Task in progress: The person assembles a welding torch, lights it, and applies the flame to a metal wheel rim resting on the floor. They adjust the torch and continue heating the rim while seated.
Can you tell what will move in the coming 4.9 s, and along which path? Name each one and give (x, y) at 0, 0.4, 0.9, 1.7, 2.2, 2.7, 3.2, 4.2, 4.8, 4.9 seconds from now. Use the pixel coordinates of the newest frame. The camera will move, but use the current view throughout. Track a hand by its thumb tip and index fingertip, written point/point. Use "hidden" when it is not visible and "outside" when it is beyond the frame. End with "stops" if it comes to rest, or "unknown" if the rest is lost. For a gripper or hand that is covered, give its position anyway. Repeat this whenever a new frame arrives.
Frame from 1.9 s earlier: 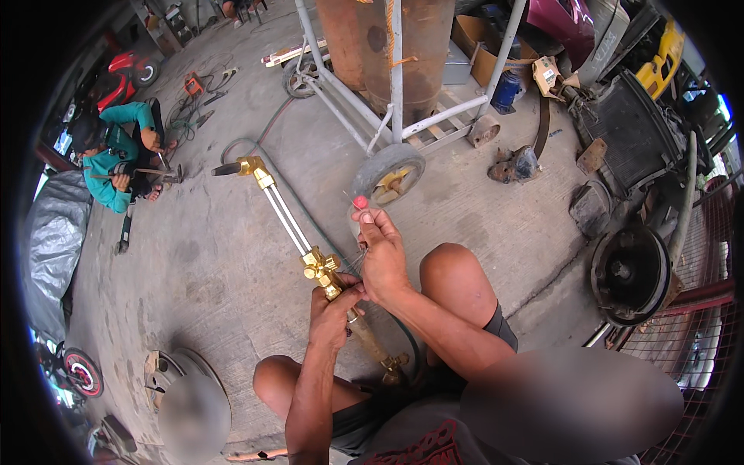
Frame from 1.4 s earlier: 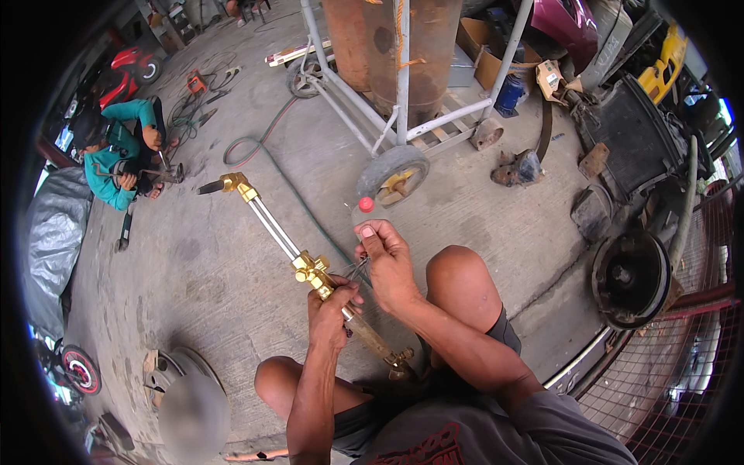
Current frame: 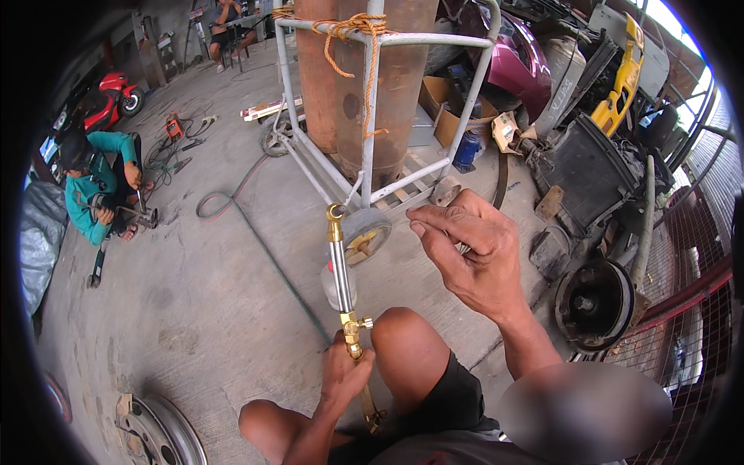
right hand: (420, 232)/(411, 213) (405, 225)/(402, 208) (394, 227)/(394, 209) (396, 224)/(395, 208) (396, 239)/(389, 223) (401, 235)/(394, 217) (401, 237)/(395, 220) (397, 234)/(393, 218) (399, 233)/(389, 212) (398, 233)/(387, 211)

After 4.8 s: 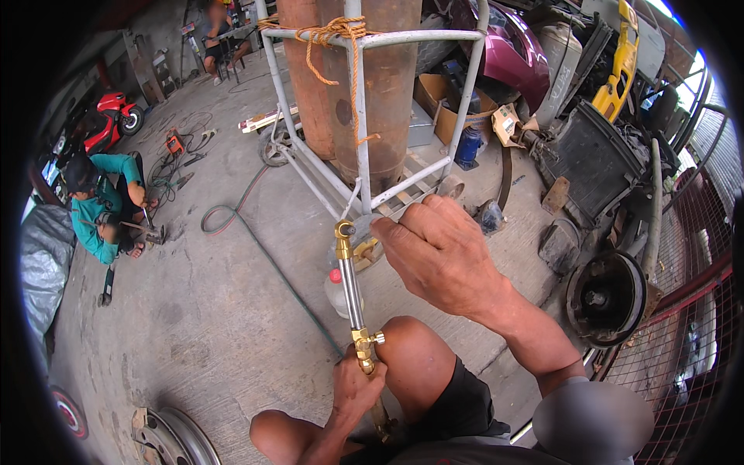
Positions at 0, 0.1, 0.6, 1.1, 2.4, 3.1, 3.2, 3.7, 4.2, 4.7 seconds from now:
wire tip cleaner set: hidden hidden hidden hidden hidden hidden hidden (432, 253) (426, 236) (426, 234)
right hand: (391, 246)/(377, 226) (390, 245)/(374, 225) (387, 245)/(374, 226) (384, 248)/(382, 233) (382, 261)/(376, 243) (398, 253)/(387, 233) (397, 248)/(390, 229) (428, 191)/(414, 195) (436, 185)/(417, 188) (442, 181)/(419, 190)

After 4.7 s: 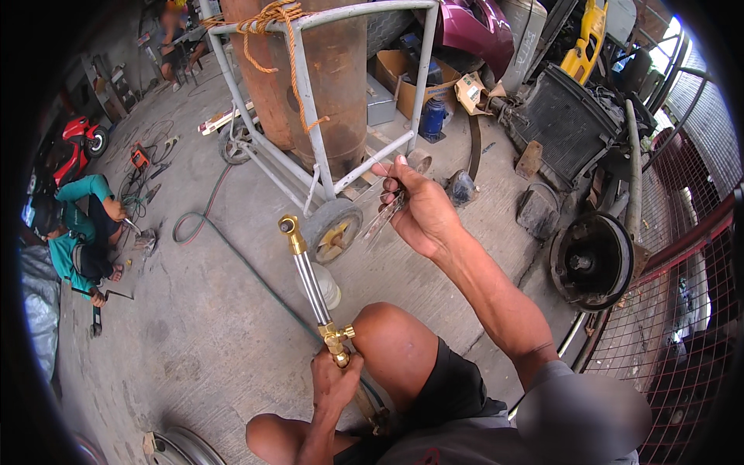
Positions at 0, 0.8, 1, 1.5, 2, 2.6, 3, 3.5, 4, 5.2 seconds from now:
brass cutting torch: (330, 335) (326, 336) (329, 336) (330, 336) (328, 335) (257, 336) (231, 369) (241, 378) outside hidden
wire tip cleaner set: (387, 215) (388, 222) (382, 224) (379, 226) (400, 254) (373, 271) (349, 285) (313, 307) (313, 307) hidden
left hand: (355, 357)/(348, 348) (356, 355)/(349, 355) (356, 356)/(349, 357) (356, 356)/(349, 357) (351, 355)/(344, 342) (290, 345)/(283, 336) (262, 362)/(257, 351) (259, 372)/(254, 366) outside/(193, 444) unknown
right hand: (399, 157)/(375, 169) (408, 156)/(374, 174) (409, 158)/(368, 176) (408, 157)/(363, 178) (392, 238)/(384, 238) (394, 235)/(389, 224) (396, 272)/(389, 251) (351, 315)/(341, 303) outside unknown

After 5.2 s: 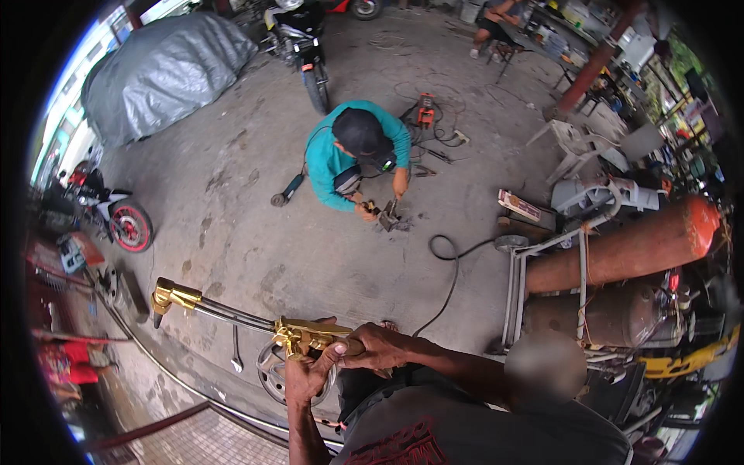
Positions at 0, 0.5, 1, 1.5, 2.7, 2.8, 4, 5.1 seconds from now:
brass cutting torch: (293, 336) (339, 164) (307, 334) (244, 379) (236, 387) (234, 388) (250, 385) (254, 383)
black lighter: hidden hidden hidden hidden hidden hidden (288, 334) (292, 404)
left hand: (341, 344)/(329, 324) (357, 205)/(360, 191) (262, 328)/(280, 323) (219, 336)/(231, 332) (237, 341)/(237, 341) (239, 341)/(238, 340) (290, 329)/(293, 345) (289, 400)/(292, 400)
right hand: (341, 367)/(357, 362) (334, 215)/(355, 217) (289, 312)/(284, 315) (228, 354)/(235, 352) (222, 375)/(240, 368) (221, 375)/(239, 369) (235, 379)/(249, 367) (241, 375)/(255, 363)

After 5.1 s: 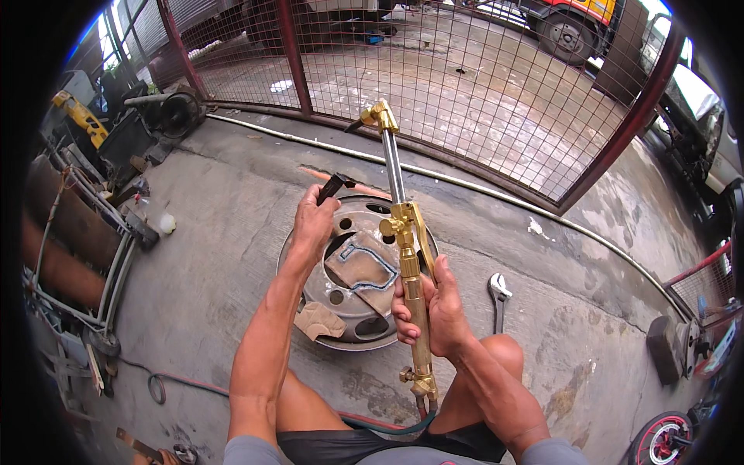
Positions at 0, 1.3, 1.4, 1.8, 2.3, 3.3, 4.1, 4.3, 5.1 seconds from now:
brass cutting torch: (405, 230) (410, 228) (412, 228) (403, 228) (396, 234) (432, 210) (442, 217) (445, 216) (449, 215)
black lighter: (331, 187) (341, 211) (334, 226) (330, 195) (324, 161) (386, 363) (406, 375) (404, 385) (412, 381)
left hand: (341, 196)/(335, 199) (355, 209)/(334, 236) (350, 225)/(328, 247) (327, 207)/(323, 196) (338, 157)/(328, 174) (415, 360)/(420, 348) (425, 374)/(429, 357) (423, 378)/(429, 356) (416, 381)/(427, 353)
right hand: (449, 253)/(398, 294) (453, 254)/(401, 294) (455, 253)/(403, 292) (450, 253)/(397, 294) (439, 259)/(391, 302) (473, 236)/(420, 269) (484, 245)/(430, 277) (487, 244)/(433, 276) (488, 244)/(436, 276)

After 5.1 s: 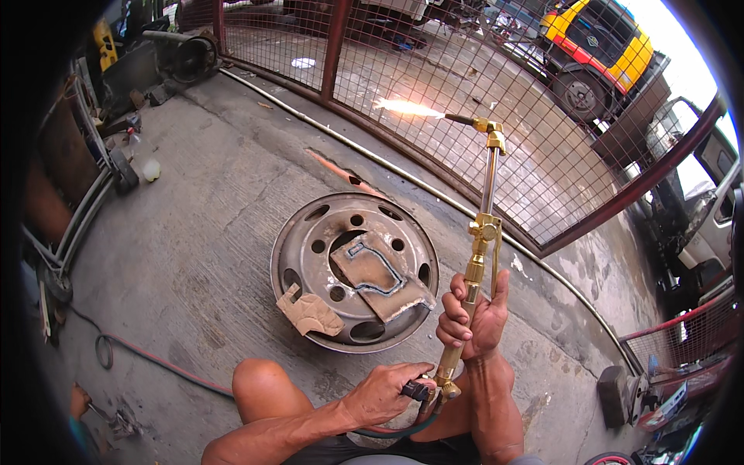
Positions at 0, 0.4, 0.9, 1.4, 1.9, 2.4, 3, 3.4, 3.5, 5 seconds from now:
brass cutting torch: (482, 238) (480, 239) (483, 241) (480, 241) (417, 258) (362, 267) (359, 278) (362, 277) (362, 276) (492, 257)
black lighter: (415, 391) (413, 390) (412, 384) (415, 325) (390, 266) (363, 275) (363, 285) (365, 286) (367, 286) (402, 389)
left hand: (419, 391)/(433, 365) (416, 390)/(431, 363) (428, 391)/(423, 373) (432, 338)/(420, 312) (427, 279)/(443, 257) (383, 275)/(374, 286) (378, 286)/(363, 295) (377, 288)/(365, 301) (379, 289)/(366, 298) (425, 378)/(421, 348)
right hand: (508, 272)/(463, 293) (506, 272)/(462, 292) (508, 272)/(465, 294) (500, 270)/(463, 298) (436, 278)/(418, 333) (380, 305)/(354, 325) (375, 308)/(351, 341) (378, 309)/(352, 338) (379, 308)/(353, 338) (480, 268)/(450, 287)

